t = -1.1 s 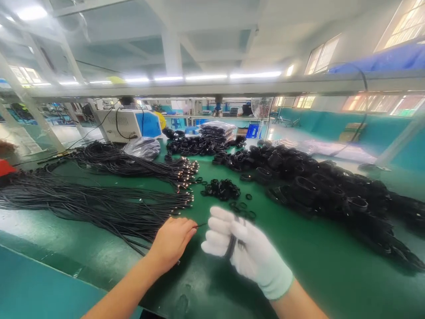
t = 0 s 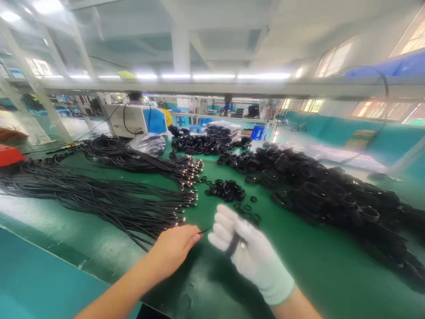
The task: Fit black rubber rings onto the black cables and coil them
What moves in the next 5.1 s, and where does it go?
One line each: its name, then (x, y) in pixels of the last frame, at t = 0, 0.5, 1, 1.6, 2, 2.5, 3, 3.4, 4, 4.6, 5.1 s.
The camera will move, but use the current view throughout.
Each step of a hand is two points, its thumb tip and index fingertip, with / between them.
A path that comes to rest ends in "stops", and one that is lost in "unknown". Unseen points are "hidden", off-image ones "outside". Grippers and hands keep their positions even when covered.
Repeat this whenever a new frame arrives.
black cable: (233, 243) (223, 247) (215, 275) (207, 290) outside outside outside (197, 282) (202, 266) (213, 263) (227, 252)
left hand: (198, 234)/(198, 246) (216, 255)/(206, 259) (212, 249)/(211, 252) (205, 255)/(201, 254) outside/(117, 309) unknown
right hand: (236, 224)/(224, 212) (217, 236)/(210, 228) (204, 262)/(196, 257) (204, 273)/(195, 273) outside unknown

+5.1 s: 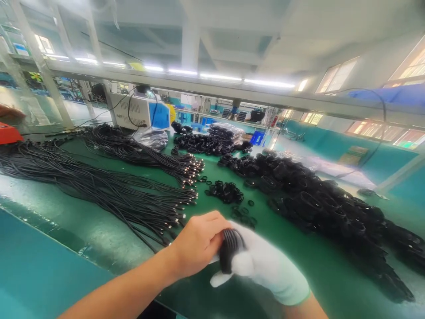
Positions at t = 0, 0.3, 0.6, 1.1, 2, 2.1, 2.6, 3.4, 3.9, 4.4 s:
black cable: (230, 249) (234, 239) (233, 237) (226, 243) (230, 237) (231, 236) (228, 238) (261, 218) (265, 216) (252, 222)
black rubber ring: hidden hidden hidden hidden hidden hidden hidden hidden (234, 202) (235, 228)
left hand: (219, 231)/(235, 236) (226, 225)/(234, 223) (227, 225)/(228, 225) (219, 232)/(223, 228) (223, 253)/(221, 252) (223, 250)/(221, 249) (219, 229)/(223, 231) (236, 205)/(234, 212) (234, 206)/(235, 206) (242, 220)/(234, 226)
right hand: (221, 271)/(211, 237) (232, 248)/(218, 233) (228, 241)/(217, 232) (220, 245)/(211, 242) (225, 225)/(221, 230) (226, 225)/(221, 229) (217, 246)/(214, 243) (249, 210)/(252, 207) (255, 209)/(255, 207) (249, 219)/(242, 215)

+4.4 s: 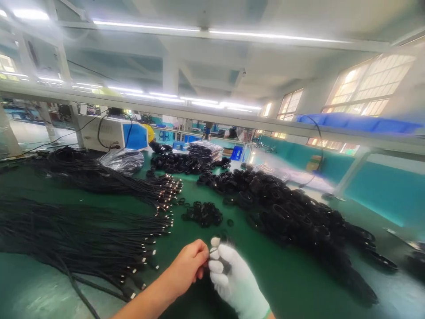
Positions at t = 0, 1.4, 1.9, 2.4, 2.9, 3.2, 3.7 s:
black cable: (225, 250) (218, 269) (216, 263) (208, 268) (201, 267) (200, 266) (197, 268)
left hand: (214, 250)/(207, 258) (195, 269)/(199, 281) (201, 248)/(208, 235) (199, 259)/(212, 243) (190, 256)/(206, 249) (190, 253)/(202, 243) (195, 260)/(194, 266)
right hand: (220, 247)/(215, 243) (206, 290)/(204, 261) (212, 285)/(198, 251) (213, 245)/(195, 267) (200, 277)/(191, 256) (198, 272)/(189, 258) (196, 276)/(190, 260)

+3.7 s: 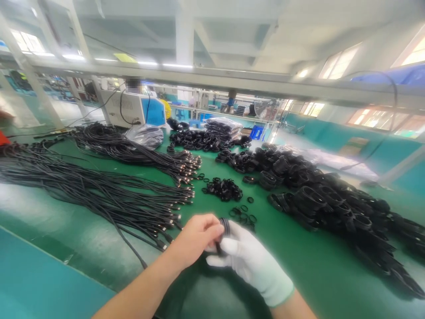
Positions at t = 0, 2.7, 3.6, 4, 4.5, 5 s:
bundle of straight black cables: (100, 187) (75, 217) (92, 203) (88, 205) (94, 205) (102, 197)
left hand: (220, 227)/(220, 233) (91, 214)/(101, 208) (110, 186)/(108, 181) (106, 189)/(105, 183) (110, 193)/(108, 183) (122, 182)/(122, 177)
right hand: (223, 241)/(215, 227) (197, 243)/(197, 225) (149, 207)/(152, 190) (161, 211)/(168, 197) (158, 216)/(168, 200) (160, 222)/(169, 203)

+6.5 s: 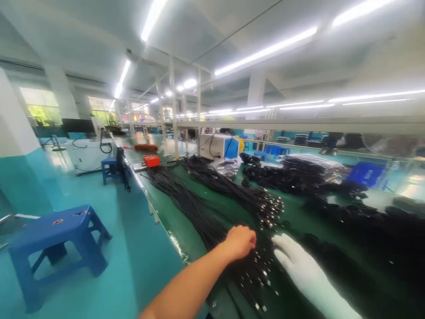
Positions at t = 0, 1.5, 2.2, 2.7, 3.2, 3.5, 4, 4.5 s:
black cable: hidden hidden outside (392, 318) outside outside outside outside
left hand: (256, 247)/(254, 244) (265, 232)/(272, 236) outside (312, 297)/(313, 306) outside (365, 302)/(357, 307) outside (315, 306)/outside
right hand: (278, 248)/(273, 238) (327, 289)/(317, 265) outside outside outside/(373, 305) outside outside outside

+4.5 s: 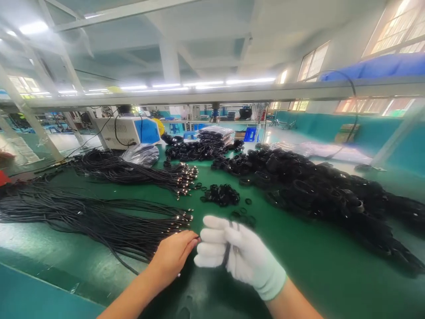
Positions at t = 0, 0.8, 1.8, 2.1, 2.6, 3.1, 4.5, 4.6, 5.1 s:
black cable: (228, 246) (223, 245) (217, 250) (223, 239) (200, 276) (206, 284) (202, 282) (201, 274) (205, 296)
left hand: (196, 242)/(201, 249) (194, 243)/(198, 251) (192, 242)/(191, 256) (204, 259)/(202, 270) (201, 260)/(196, 254) (201, 258)/(195, 258) (206, 268)/(200, 268) (203, 268)/(201, 268) (202, 282)/(220, 273)
right hand: (232, 230)/(216, 228) (223, 227)/(217, 225) (218, 230)/(208, 221) (224, 219)/(216, 211) (195, 266)/(183, 266) (201, 266)/(188, 276) (174, 305)/outside (182, 315)/outside outside

